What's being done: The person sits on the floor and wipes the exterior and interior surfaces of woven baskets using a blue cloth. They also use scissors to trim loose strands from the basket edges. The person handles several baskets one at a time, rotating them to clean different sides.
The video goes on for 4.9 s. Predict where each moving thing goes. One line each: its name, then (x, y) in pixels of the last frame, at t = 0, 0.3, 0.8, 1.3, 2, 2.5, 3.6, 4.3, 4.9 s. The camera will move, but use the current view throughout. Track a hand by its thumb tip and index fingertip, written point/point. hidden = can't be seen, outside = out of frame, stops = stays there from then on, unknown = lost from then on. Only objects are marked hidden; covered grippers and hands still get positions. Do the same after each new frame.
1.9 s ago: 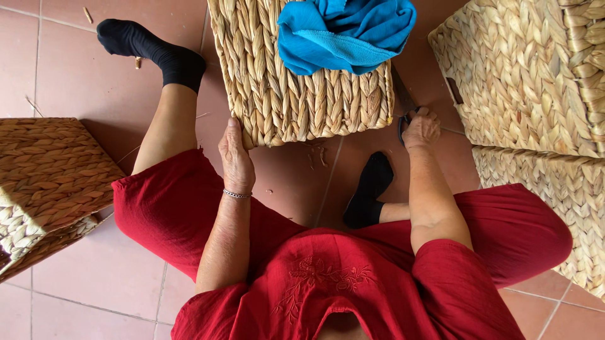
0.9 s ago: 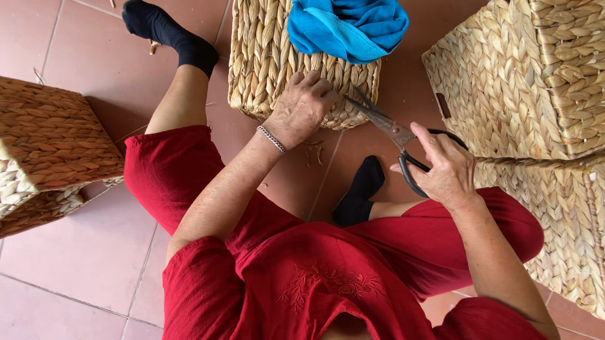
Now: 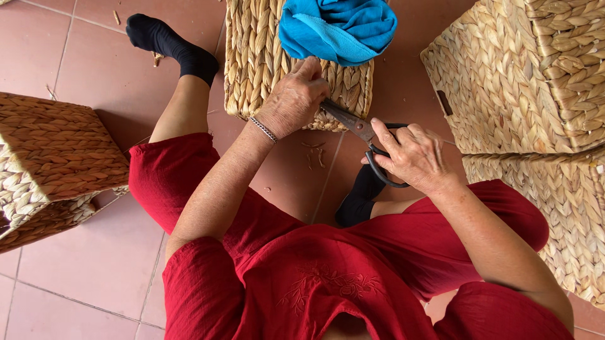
woven basket: (298, 64) (298, 64) (298, 64) (298, 66) (303, 77) (293, 73) (286, 57) (295, 54) (316, 53)
blue cloth: (337, 28) (337, 28) (337, 28) (337, 28) (337, 28) (318, 36) (275, 57) (342, 93) (402, 33)
black-handled scissors: (365, 131) (366, 131) (358, 128) (434, 100) (395, 137) (400, 141) stops
left hand: (323, 89)/(320, 92) (272, 71)/(274, 67) (229, 88)/(230, 84) (243, 91)/(226, 75) (240, 103)/(259, 103) (222, 99)/(250, 98) (245, 122)/(252, 113) (248, 109)/(255, 104) (286, 97)/(285, 84)
right hand: (376, 155)/(377, 121) (371, 157)/(378, 122) (356, 157)/(368, 117) (412, 117)/(433, 99) (393, 142)/(409, 119) (315, 69)/(323, 9) (275, 79)/(279, 63) (343, 112)/(353, 94) (391, 32)/(403, 34)

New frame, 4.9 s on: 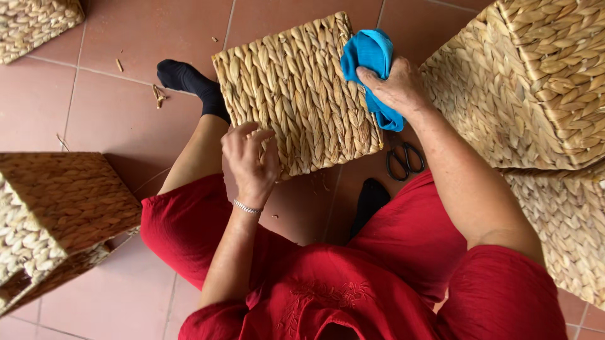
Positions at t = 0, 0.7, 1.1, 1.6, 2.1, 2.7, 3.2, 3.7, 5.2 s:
woven basket: (298, 94) (295, 109) (292, 111) (297, 110) (295, 109) (295, 109) (283, 72) (271, 73) (288, 129)
blue cloth: (372, 71) (368, 80) (365, 81) (367, 81) (365, 81) (376, 77) (386, 81) (379, 53) (302, 136)
left hand: (271, 141)/(267, 131) (324, 101)/(338, 87) (333, 95)/(332, 93) (332, 96)/(338, 89) (342, 111)/(342, 91) (213, 76)/(204, 76) (217, 114)/(232, 117) (241, 128)/(244, 119) (255, 163)/(260, 149)
right hand: (361, 71)/(373, 71) (351, 89)/(370, 95) (348, 90)/(368, 93) (350, 90)/(372, 95) (351, 90)/(372, 99) (359, 81)/(365, 80) (369, 100)/(373, 74) (348, 94)/(368, 56) (303, 152)/(285, 114)

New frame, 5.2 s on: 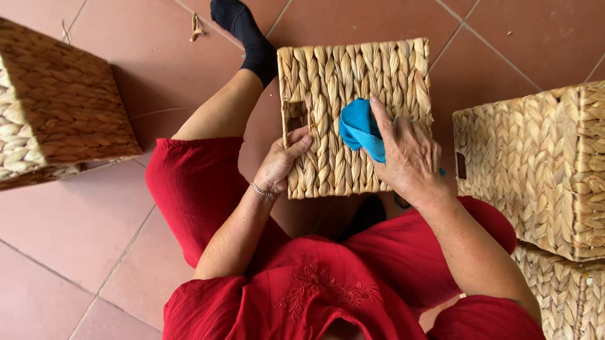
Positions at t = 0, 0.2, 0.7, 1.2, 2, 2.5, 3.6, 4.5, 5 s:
woven basket: (355, 118) (356, 120) (353, 123) (353, 120) (359, 115) (358, 116) (386, 84) (370, 82) (370, 82)
blue cloth: (364, 130) (367, 141) (363, 55) (376, 165) (358, 143) (332, 150) (344, 92) (333, 80) (334, 83)
black-handled scissors: (401, 201) (401, 201) (401, 201) (401, 201) (401, 201) (401, 201) (439, 181) (468, 168) (460, 156)
left hand: (312, 138)/(315, 125) (318, 131)/(303, 105) (317, 125)/(306, 109) (316, 120)/(314, 117) (319, 116)/(318, 109) (322, 93)/(322, 81) (368, 170)/(401, 129) (348, 167)/(376, 122) (349, 166)/(377, 125)
right hand: (368, 146)/(376, 103) (359, 167)/(352, 123) (358, 73)/(359, 36) (381, 172)/(368, 145) (360, 167)/(377, 126) (494, 166)/(491, 163) (430, 189)/(446, 183) (482, 203)/(481, 171) (490, 171)/(466, 147)

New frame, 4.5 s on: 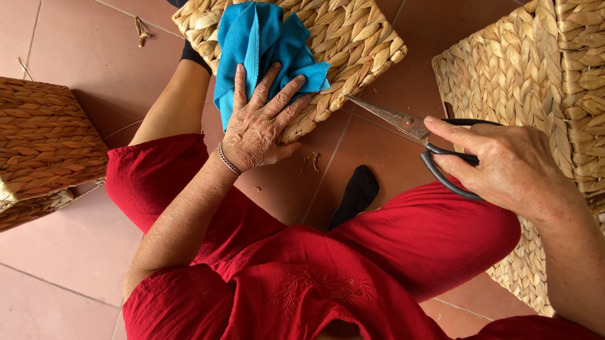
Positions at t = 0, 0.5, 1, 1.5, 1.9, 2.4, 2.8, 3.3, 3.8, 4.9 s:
woven basket: (293, 52) (294, 53) (290, 54) (287, 50) (302, 48) (298, 45) (315, 49) (290, 46) (297, 44) (313, 57)
blue cloth: (263, 59) (266, 61) (267, 60) (262, 59) (277, 61) (367, 34) (281, 93) (359, 32) (270, 78) (275, 172)
black-handled scissors: (414, 127) (394, 117) (402, 115) (370, 112) (479, 100) (425, 145) stops
left hand: (297, 151)/(312, 95) (299, 150)/(314, 98) (299, 149)/(312, 99) (296, 147)/(311, 98) (299, 123)/(290, 70) (376, 74)/(391, 46) (283, 119)/(303, 108) (364, 79)/(381, 44) (274, 97)/(283, 80) (271, 171)/(252, 141)
right hand: (439, 162)/(432, 127) (434, 127)/(403, 104) (429, 142)/(422, 105) (398, 123)/(385, 95) (492, 136)/(490, 104) (424, 158)/(432, 146) (415, 151)/(424, 141) (393, 82)/(411, 42) (381, 74)/(397, 39) (374, 111)/(393, 71)

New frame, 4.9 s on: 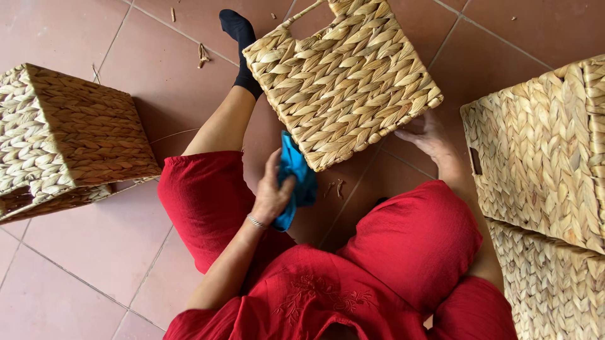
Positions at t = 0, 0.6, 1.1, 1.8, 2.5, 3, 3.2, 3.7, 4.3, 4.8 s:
woven basket: (342, 77) (359, 79) (360, 100) (363, 97) (363, 99) (364, 103) (365, 100) (360, 94) (356, 106) (363, 105)
blue cloth: (295, 179) (291, 173) (284, 126) (339, 125) (378, 64) (396, 67) (372, 16) (321, 161) (312, 157) (273, 163)
left hand: (293, 177)/(278, 148) (288, 142)/(281, 114) (281, 97)/(272, 65) (343, 140)/(362, 123) (376, 72)/(404, 56) (400, 79)/(429, 68) (379, 24)/outside (323, 176)/(350, 168) (318, 174)/(333, 165) (275, 157)/(267, 146)
right hand: (395, 132)/(417, 97) (423, 83)/(441, 51) (414, 110)/(440, 74) (418, 105)/(441, 77) (448, 94)/(443, 77) (457, 98)/(440, 90) (445, 97)/(438, 91) (433, 96)/(435, 86) (428, 102)/(429, 97) (434, 98)/(433, 94)

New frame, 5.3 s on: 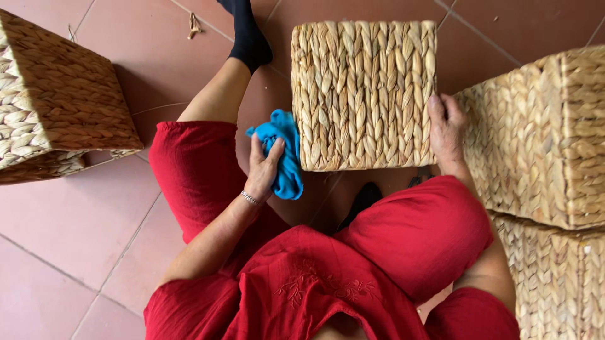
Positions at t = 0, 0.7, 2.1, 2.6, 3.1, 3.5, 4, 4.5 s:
woven basket: (364, 96) (363, 97) (357, 104) (362, 100) (304, 102) (308, 105) (307, 98) (299, 103)
blue cloth: (281, 153) (279, 156) (399, 71) (461, 184) (341, 141) (367, 172) (369, 63) (382, 184)
left hand: (280, 142)/(272, 131) (288, 144)/(283, 128) (338, 182)/(343, 141) (335, 179)/(339, 140) (246, 152)/(233, 125) (250, 149)/(235, 121) (247, 145)/(232, 118) (247, 151)/(235, 123)
right hand: (433, 98)/(430, 98) (431, 102)/(431, 100) (423, 84)/(398, 60) (459, 191)/(460, 163) (371, 153)/(350, 136) (388, 182)/(370, 159) (392, 89)/(371, 56) (390, 195)/(386, 169)

